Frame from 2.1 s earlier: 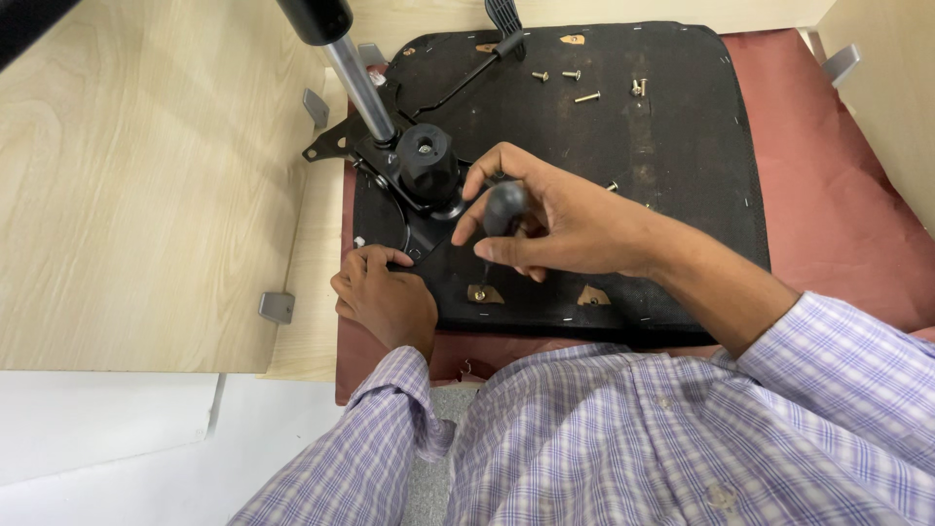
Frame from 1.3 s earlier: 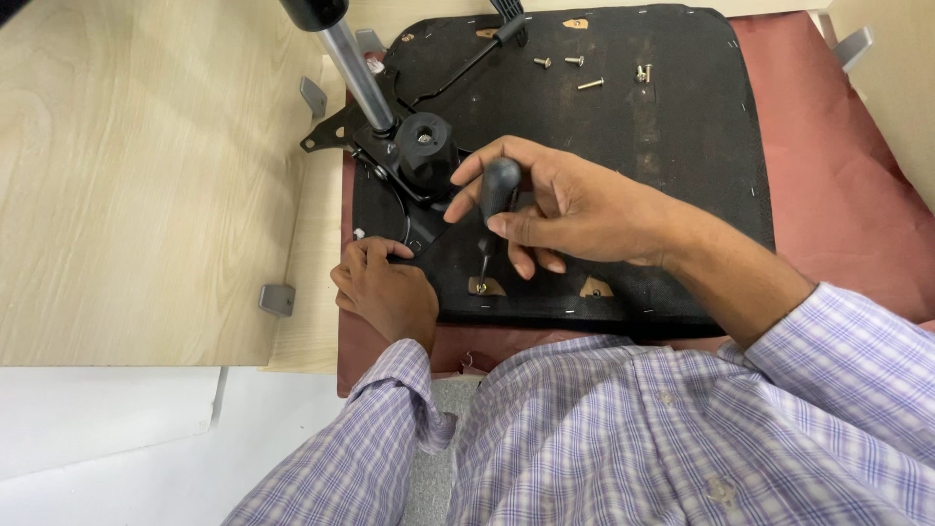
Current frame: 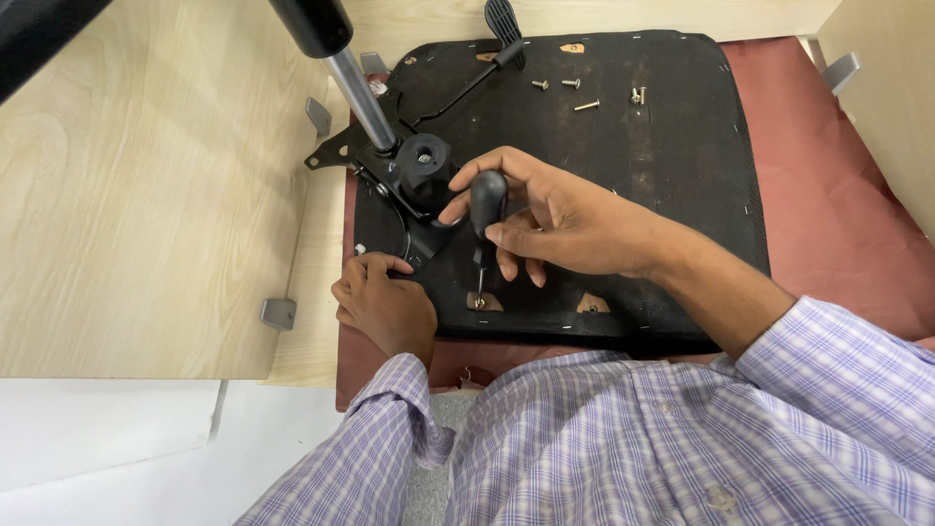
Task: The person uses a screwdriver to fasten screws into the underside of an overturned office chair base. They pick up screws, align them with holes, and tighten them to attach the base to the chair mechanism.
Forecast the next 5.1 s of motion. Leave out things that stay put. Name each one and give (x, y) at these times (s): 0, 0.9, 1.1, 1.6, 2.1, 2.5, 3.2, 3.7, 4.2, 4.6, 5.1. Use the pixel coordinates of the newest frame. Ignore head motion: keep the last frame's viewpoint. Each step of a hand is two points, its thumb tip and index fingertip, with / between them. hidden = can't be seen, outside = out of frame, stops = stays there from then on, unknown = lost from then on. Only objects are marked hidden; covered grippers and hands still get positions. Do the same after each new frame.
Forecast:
right hand: (476, 230)/(458, 192) (476, 235)/(480, 212) (483, 230)/(513, 204) (489, 227)/(484, 195) (495, 245)/(485, 207) (494, 257)/(480, 218) (467, 273)/(460, 229) (460, 238)/(443, 186) (452, 242)/(494, 183) (471, 256)/(454, 229) (482, 237)/(456, 200)

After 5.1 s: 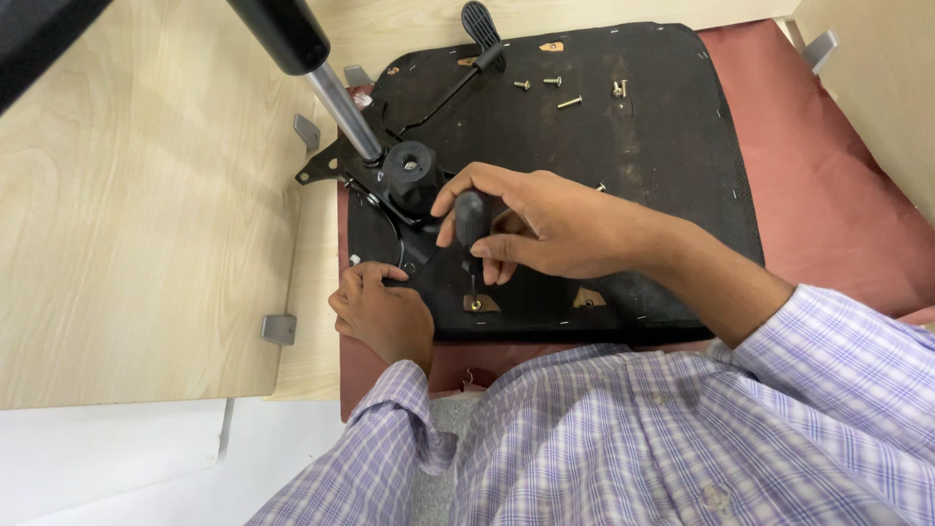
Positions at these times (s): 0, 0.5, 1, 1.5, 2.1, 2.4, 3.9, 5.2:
right hand: (472, 250)/(444, 214) (467, 246)/(450, 204) (466, 260)/(489, 208) (467, 273)/(491, 220) (451, 268)/(481, 217) (460, 256)/(453, 222) (471, 260)/(456, 228) (463, 248)/(436, 212)

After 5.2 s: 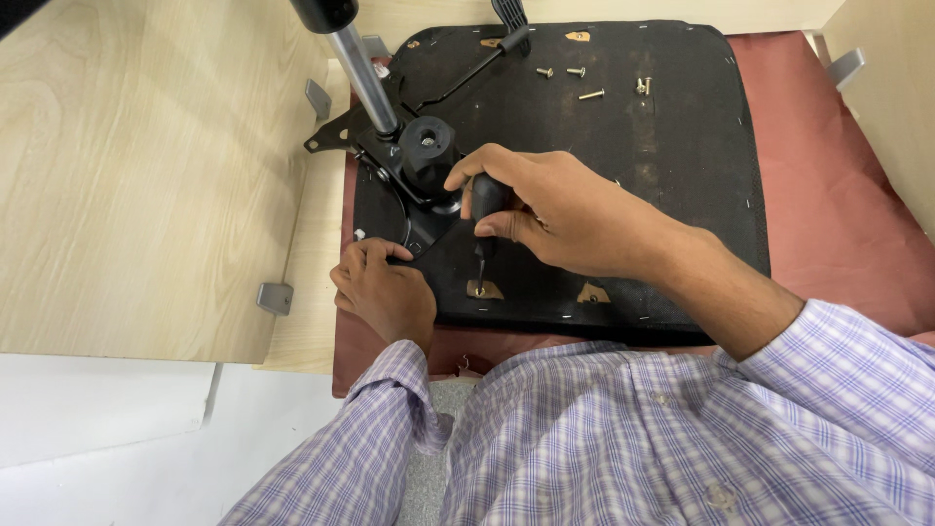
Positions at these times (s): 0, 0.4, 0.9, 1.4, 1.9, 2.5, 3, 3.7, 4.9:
black-handled screwdriver: (485, 219) (483, 219) (477, 229) (501, 208) (491, 212) (487, 229) (488, 230) (485, 233) (479, 229)
right hand: (477, 226)/(452, 186) (471, 237)/(462, 194) (459, 259)/(461, 215) (469, 205)/(508, 178) (479, 236)/(473, 197) (479, 252)/(466, 213) (489, 256)/(468, 217) (476, 255)/(461, 223) (477, 243)/(460, 218)

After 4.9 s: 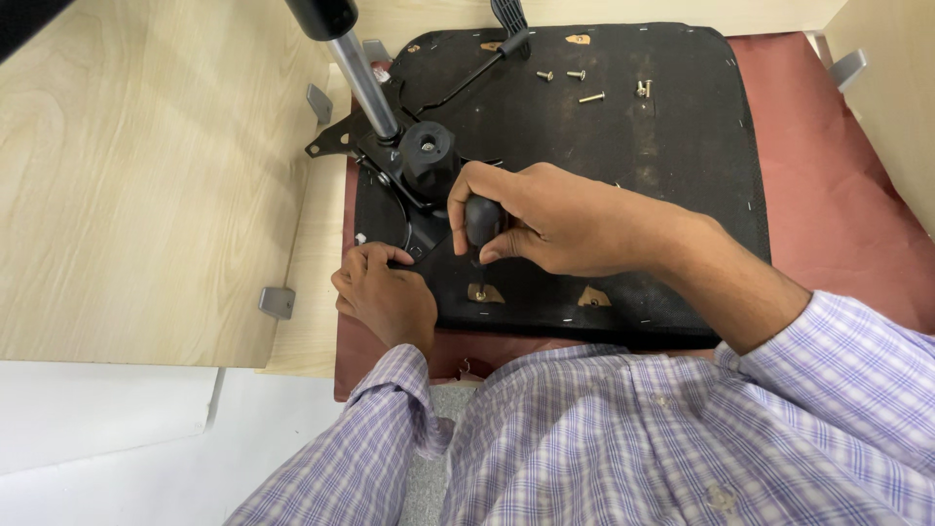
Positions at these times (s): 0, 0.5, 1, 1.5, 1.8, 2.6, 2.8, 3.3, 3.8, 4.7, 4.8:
black-handled screwdriver: (482, 237) (486, 236) (478, 224) (462, 236) (464, 233) (471, 228) stops
left hand: (390, 272)/(408, 264) (389, 273)/(408, 264) (390, 274)/(406, 263) (392, 270)/(411, 267) (392, 271)/(409, 265) (463, 289)/(472, 277) (475, 284)/(481, 271) (477, 283)/(483, 278) (467, 278)/(475, 276) (478, 278)/(486, 269) (479, 278)/(488, 267)
right hand: (481, 250)/(463, 226) (481, 265)/(478, 218) (455, 253)/(476, 188) (452, 265)/(442, 224) (455, 265)/(456, 224) (469, 253)/(456, 208) (470, 246)/(447, 211) (469, 255)/(460, 214) (452, 254)/(460, 201) (414, 166)/(485, 213) (420, 161)/(488, 209)

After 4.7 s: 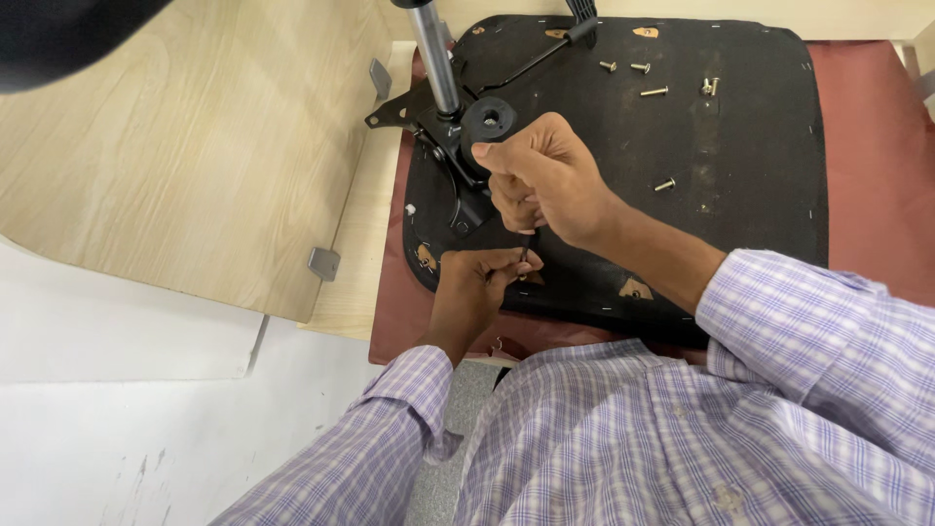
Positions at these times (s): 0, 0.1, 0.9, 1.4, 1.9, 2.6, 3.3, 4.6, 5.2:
black-handled screwdriver: (529, 212) (531, 211) (533, 217) (530, 218) (535, 212) (537, 212) (538, 209) (537, 210) (550, 218)
right hand: (488, 143)/(547, 194) (493, 140)/(550, 192) (495, 146)/(555, 194) (496, 150)/(556, 196) (504, 139)/(559, 193) (527, 133)/(554, 205) (502, 143)/(551, 186) (499, 133)/(557, 171) (547, 136)/(564, 200)

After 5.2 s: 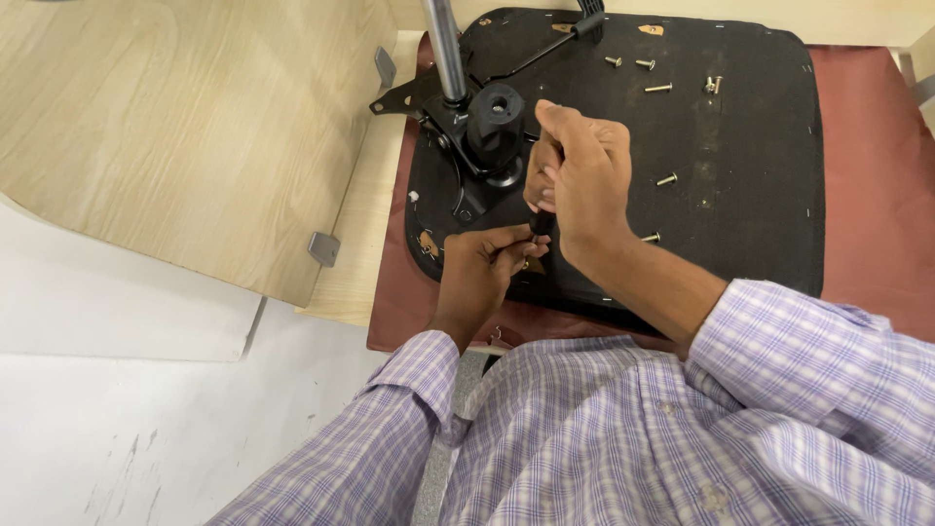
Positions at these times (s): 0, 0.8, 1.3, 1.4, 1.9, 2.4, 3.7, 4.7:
black-handled screwdriver: (551, 197) (545, 192) (534, 188) (536, 188) (553, 191) (542, 190) (545, 202) (557, 196)
right hand: (550, 110)/(567, 176) (532, 105)/(569, 156) (509, 112)/(546, 157) (510, 123)/(559, 158) (564, 99)/(588, 156) (527, 117)/(574, 154) (540, 137)/(562, 182) (558, 126)/(584, 179)

